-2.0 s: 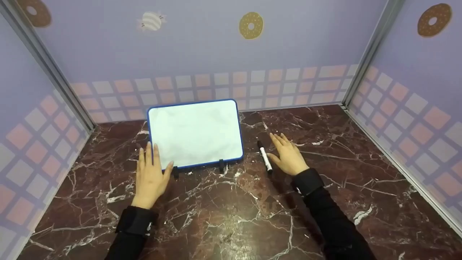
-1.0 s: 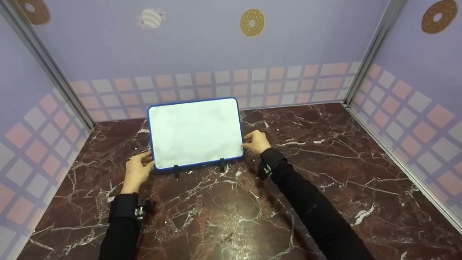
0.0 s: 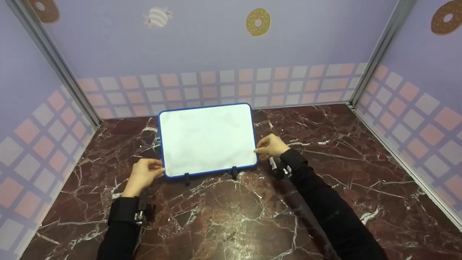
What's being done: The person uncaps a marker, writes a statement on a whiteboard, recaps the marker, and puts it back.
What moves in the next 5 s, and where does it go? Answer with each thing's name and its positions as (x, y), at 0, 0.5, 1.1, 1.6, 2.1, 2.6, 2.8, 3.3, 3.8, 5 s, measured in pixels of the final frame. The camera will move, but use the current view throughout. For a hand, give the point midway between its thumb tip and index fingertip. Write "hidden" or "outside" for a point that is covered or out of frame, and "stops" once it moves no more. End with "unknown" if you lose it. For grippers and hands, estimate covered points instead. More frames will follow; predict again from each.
blue-framed whiteboard: (208, 141) (221, 144) (228, 145) stops
white marker: hidden hidden hidden hidden hidden hidden (287, 154) (307, 130) (293, 123) (245, 169)
black marker cap: hidden hidden hidden hidden hidden hidden (279, 142) (297, 120) (275, 118) (230, 170)
left hand: (162, 164) (173, 168) (180, 170) (180, 168) (169, 142) unknown
right hand: (253, 149) (266, 155) (274, 157) (278, 155) (274, 151) (278, 151) (282, 150) (308, 132) (296, 123) (249, 163)

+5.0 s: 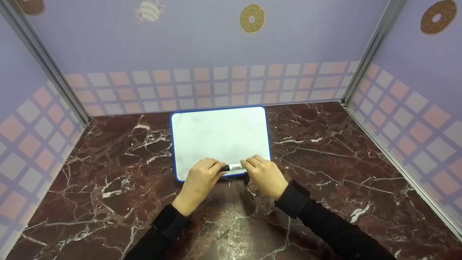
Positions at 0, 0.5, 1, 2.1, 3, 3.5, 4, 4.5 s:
white marker: (238, 167) (239, 169) (246, 163) (248, 162) (244, 167) (241, 173) (243, 159) (244, 155)
black marker cap: (224, 168) (224, 170) (211, 162) hidden (154, 180) stops
left hand: (224, 166) (224, 169) (212, 160) (151, 171) (228, 164) (239, 171) (234, 163) (232, 156)
right hand: (243, 161) (243, 165) (253, 159) (254, 158) (249, 160) (245, 163) (246, 144) (235, 150)

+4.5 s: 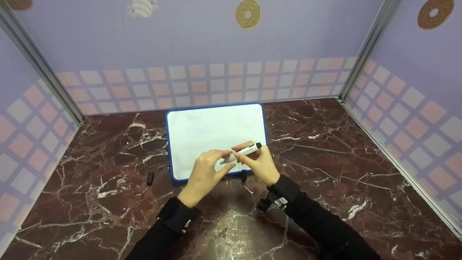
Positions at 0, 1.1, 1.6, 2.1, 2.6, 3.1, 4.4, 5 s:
white marker: (241, 153) (207, 138) (206, 140) (210, 141) (210, 140) (211, 136) (219, 140) (219, 142)
left hand: (229, 154) (167, 145) stops
right hand: (232, 149) (192, 134) (192, 138) (195, 138) (196, 137) (197, 132) (205, 137) (206, 140)

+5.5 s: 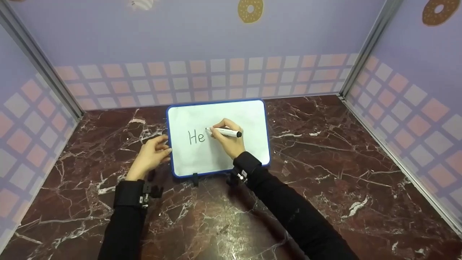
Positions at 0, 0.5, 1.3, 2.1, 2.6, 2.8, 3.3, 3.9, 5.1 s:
white marker: (224, 131) (225, 137) (230, 130) (236, 135) (238, 134) (237, 135) (246, 130) (248, 129) (256, 128)
right hand: (210, 127) (212, 134) (215, 124) (222, 131) (226, 130) (225, 132) (234, 126) (235, 126) (246, 124)

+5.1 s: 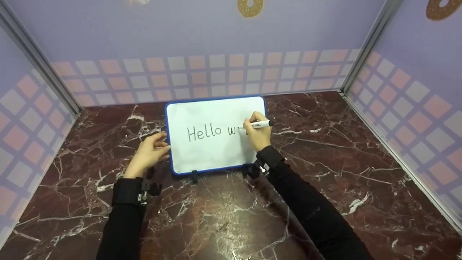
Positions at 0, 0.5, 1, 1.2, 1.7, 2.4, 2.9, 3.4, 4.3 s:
white marker: (256, 125) (257, 125) (261, 124) (261, 124) (262, 124) (267, 120) (266, 124) (274, 123) (274, 118)
right hand: (245, 121) (248, 123) (252, 119) (250, 120) (253, 122) (255, 114) (255, 120) (265, 119) (262, 113)

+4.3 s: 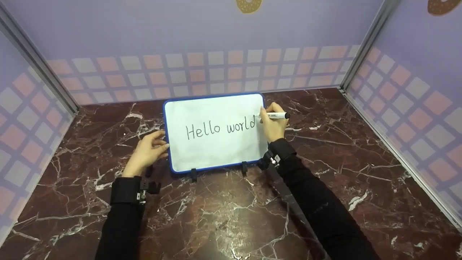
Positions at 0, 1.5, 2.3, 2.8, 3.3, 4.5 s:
white marker: (273, 116) (279, 118) (278, 118) (289, 113) (297, 113) (283, 133)
black marker cap: (149, 171) (149, 171) (149, 171) (149, 171) hidden (229, 143)
left hand: (165, 136) (165, 136) (166, 137) (165, 137) (150, 162) (228, 142)
right hand: (261, 110) (269, 115) (270, 116) (280, 108) (288, 107) (269, 126)

